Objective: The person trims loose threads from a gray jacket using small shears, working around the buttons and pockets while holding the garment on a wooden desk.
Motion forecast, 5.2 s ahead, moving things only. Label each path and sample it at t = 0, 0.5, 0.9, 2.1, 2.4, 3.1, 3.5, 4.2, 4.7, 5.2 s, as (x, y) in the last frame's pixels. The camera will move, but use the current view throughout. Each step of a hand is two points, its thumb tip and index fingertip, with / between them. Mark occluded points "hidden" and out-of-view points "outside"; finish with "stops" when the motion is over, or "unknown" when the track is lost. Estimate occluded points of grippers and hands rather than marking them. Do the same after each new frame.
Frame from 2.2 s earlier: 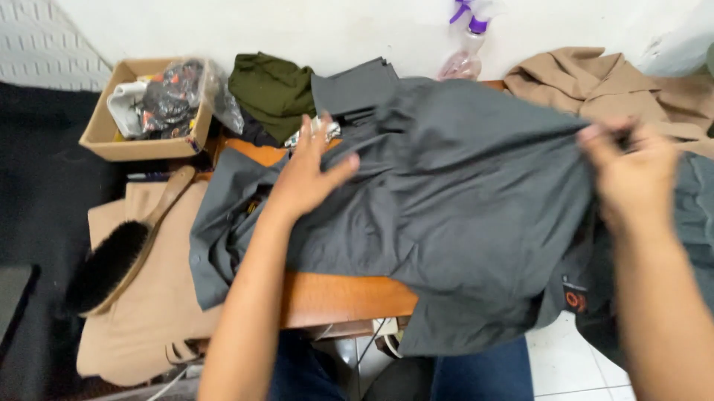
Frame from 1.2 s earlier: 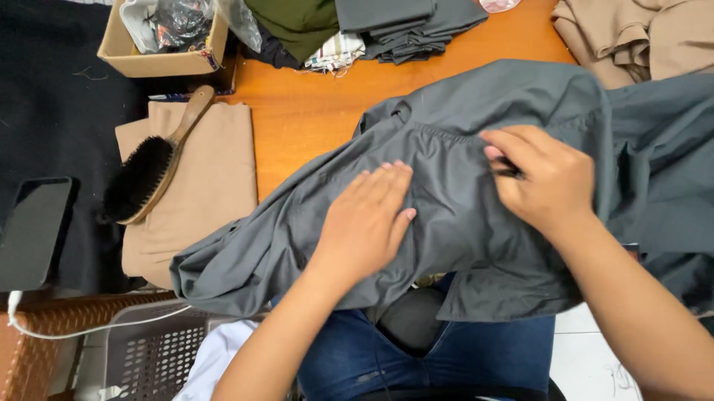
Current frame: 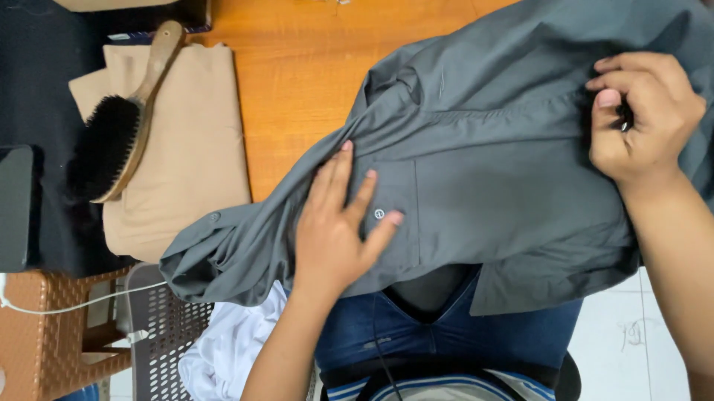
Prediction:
gray jacket: (491, 184) (480, 166) (489, 164) (467, 156) (462, 151) (464, 170) (476, 168) (486, 168) stops
small black thread shears: (625, 117) (619, 95) (613, 83) (594, 89) (465, 230) (415, 257) (434, 260) (443, 259) (442, 261) (446, 266)
left hand: (398, 216)/(378, 173) (357, 148)/(359, 111) (344, 141)/(351, 116) (368, 259)/(379, 268) (348, 241)/(352, 220) (393, 259)/(373, 221) (402, 263)/(380, 224) (419, 268)/(400, 234) (421, 270)/(404, 239) (418, 271)/(398, 237)
right hand: (607, 87)/(592, 88) (605, 60)/(588, 67) (608, 47)/(584, 55) (576, 64)/(560, 69) (444, 248)/(439, 196) (405, 259)/(410, 247) (426, 262)/(432, 255) (437, 258)/(444, 255) (438, 257)/(441, 258) (441, 266)/(449, 260)

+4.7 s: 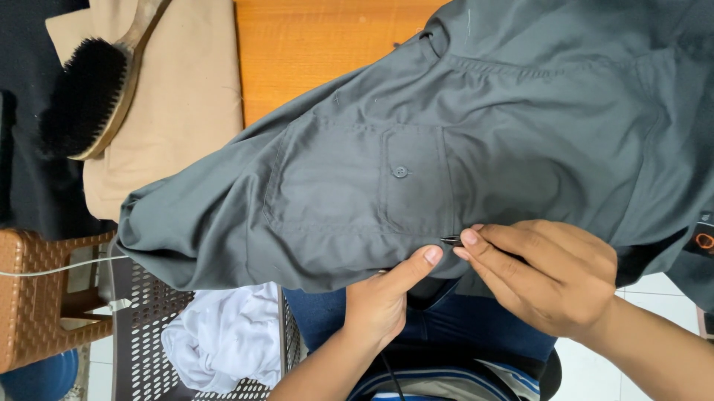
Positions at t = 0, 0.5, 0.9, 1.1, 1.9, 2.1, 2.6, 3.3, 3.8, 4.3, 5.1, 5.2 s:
small black thread shears: (466, 242) (469, 248) (467, 249) (465, 250) (472, 253) (472, 253) (471, 253) (484, 262) (474, 254) (506, 272) (489, 257) (489, 257)
right hand: (462, 237)/(467, 238) (463, 247)/(474, 241) (468, 247)/(469, 248) (465, 247)/(466, 247) (476, 257)/(479, 253) (476, 255)/(478, 253) (475, 256)/(475, 252) (471, 262)/(495, 254) (473, 256)/(481, 253) (492, 267)/(521, 257) (481, 251)/(499, 252) (482, 251)/(499, 252)

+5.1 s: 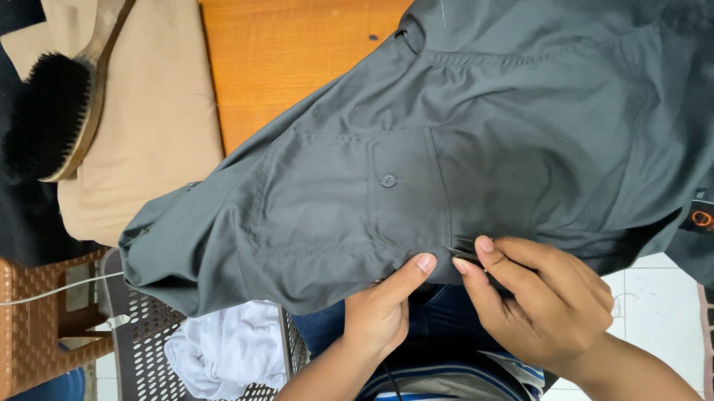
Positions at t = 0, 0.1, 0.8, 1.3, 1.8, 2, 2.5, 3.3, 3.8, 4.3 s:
gray jacket: (502, 145) (503, 145) (513, 150) (518, 151) (519, 151) (519, 152) (518, 153) stops
small black thread shears: (472, 254) (472, 254) (475, 259) (479, 264) (475, 266) (474, 266) (470, 264) (468, 268) (484, 265) (473, 269)
left hand: (430, 258)/(408, 217) (431, 258)/(409, 217) (437, 264)/(412, 218) (441, 268)/(420, 225) (440, 269)/(412, 224) (440, 269)/(413, 225) (440, 267)/(419, 228) (439, 271)/(422, 233) (437, 271)/(415, 234) (434, 270)/(412, 234)
right hand: (464, 248)/(481, 249) (465, 249)/(482, 249) (460, 257)/(490, 266) (465, 267)/(495, 268) (472, 257)/(487, 268) (475, 261)/(484, 270) (476, 264)/(483, 267) (470, 268)/(483, 268) (474, 265)/(490, 265) (477, 268)/(485, 268)

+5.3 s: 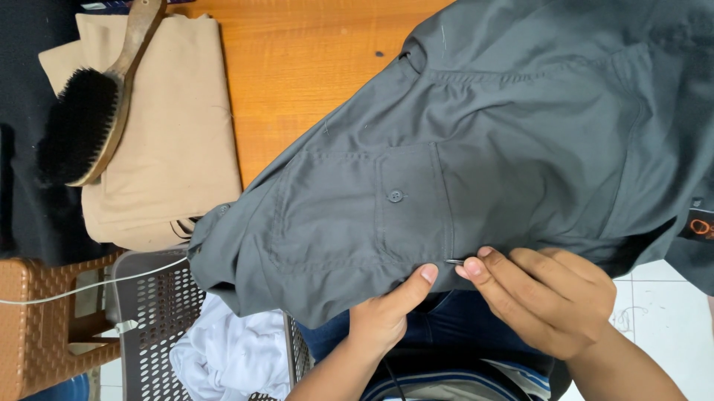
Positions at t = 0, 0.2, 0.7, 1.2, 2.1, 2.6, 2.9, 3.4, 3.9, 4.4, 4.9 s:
gray jacket: (505, 156) (506, 156) (507, 155) (507, 155) (503, 156) (503, 161) (504, 172) (518, 175) (525, 176) (518, 165) (454, 123)
small black thread shears: (463, 263) (462, 263) (463, 264) (462, 263) (502, 247) (555, 271) (583, 252) (633, 287) (658, 333) outside (570, 295)
left hand: (430, 266)/(413, 234) (430, 265)/(412, 233) (431, 266)/(412, 233) (433, 266)/(413, 233) (424, 261)/(400, 228) (355, 268)/(362, 224) (355, 267)/(380, 228) (344, 274)/(373, 231) (387, 306)/(382, 259) (294, 245)/(243, 220) (333, 76)/(291, 82)
right hand: (474, 259)/(474, 265) (473, 262)/(475, 265) (466, 265)/(473, 263) (468, 265)/(475, 263) (454, 235)/(475, 226) (519, 263)/(528, 247) (557, 232)/(589, 255) (699, 279)/(660, 242) (646, 294)/(689, 305) outside (541, 269)/(578, 271)

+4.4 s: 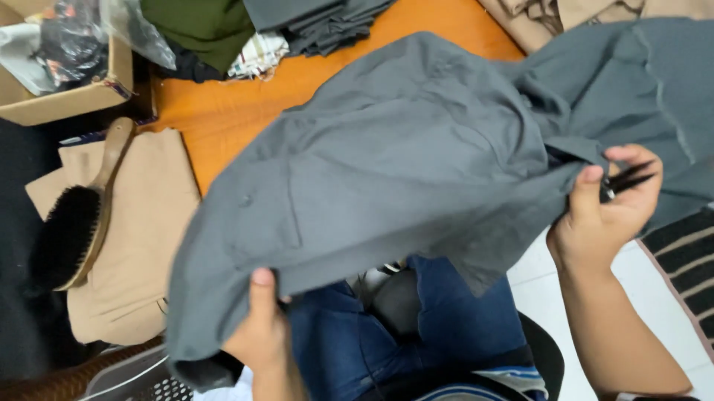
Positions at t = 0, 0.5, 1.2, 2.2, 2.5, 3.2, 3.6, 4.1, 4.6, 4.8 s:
gray jacket: (396, 173) (362, 161) (341, 175) (334, 172) (334, 172) (328, 173) (322, 168) (326, 168) (332, 169) (333, 168)
small black thread shears: (623, 182) (479, 259) (475, 272) (392, 263) (412, 260) (413, 265) (413, 282) stops
left hand: (262, 268)/(219, 260) (267, 147)/(240, 160) (349, 248)/(343, 240) (355, 277)/(359, 294) (293, 297)/(283, 321) (344, 274)/(349, 277) (357, 280)/(361, 284) (360, 278)/(356, 294) (371, 277)/(376, 282) (366, 272)/(366, 287)
right hand: (590, 165)/(611, 161) (456, 247)/(477, 239) (452, 261)/(476, 251) (381, 258)/(389, 253) (394, 254)/(404, 247) (396, 267)/(406, 254) (376, 297)/(387, 265) (386, 280)/(392, 288) (382, 268)/(387, 276) (388, 275)/(393, 283)

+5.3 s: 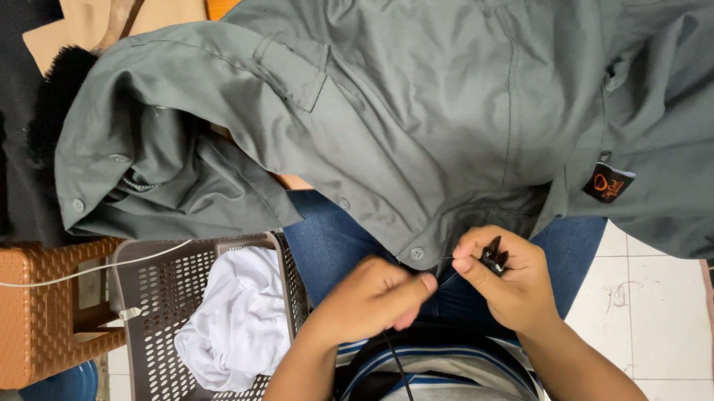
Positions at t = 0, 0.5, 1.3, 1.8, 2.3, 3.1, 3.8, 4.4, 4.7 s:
gray jacket: (411, 106) (412, 109) (415, 114) stops
small black thread shears: (492, 257) (474, 293) (433, 261) (434, 260) (433, 262) (444, 259) (435, 268) (432, 261) (431, 263)
left hand: (431, 282)/(409, 325) (431, 267)/(409, 311) (418, 276)/(383, 309) (421, 277)/(380, 307) (423, 276)/(376, 304) (422, 301)/(407, 310) (407, 251)/(407, 263) (413, 256)/(409, 266) (416, 256)/(408, 270)
right hand: (456, 260)/(460, 257) (438, 275)/(436, 281) (432, 261)/(444, 259) (431, 260)/(443, 260) (429, 262)/(442, 260) (444, 257)/(455, 260) (434, 269)/(446, 268) (428, 268)/(441, 262) (430, 265)/(442, 262)

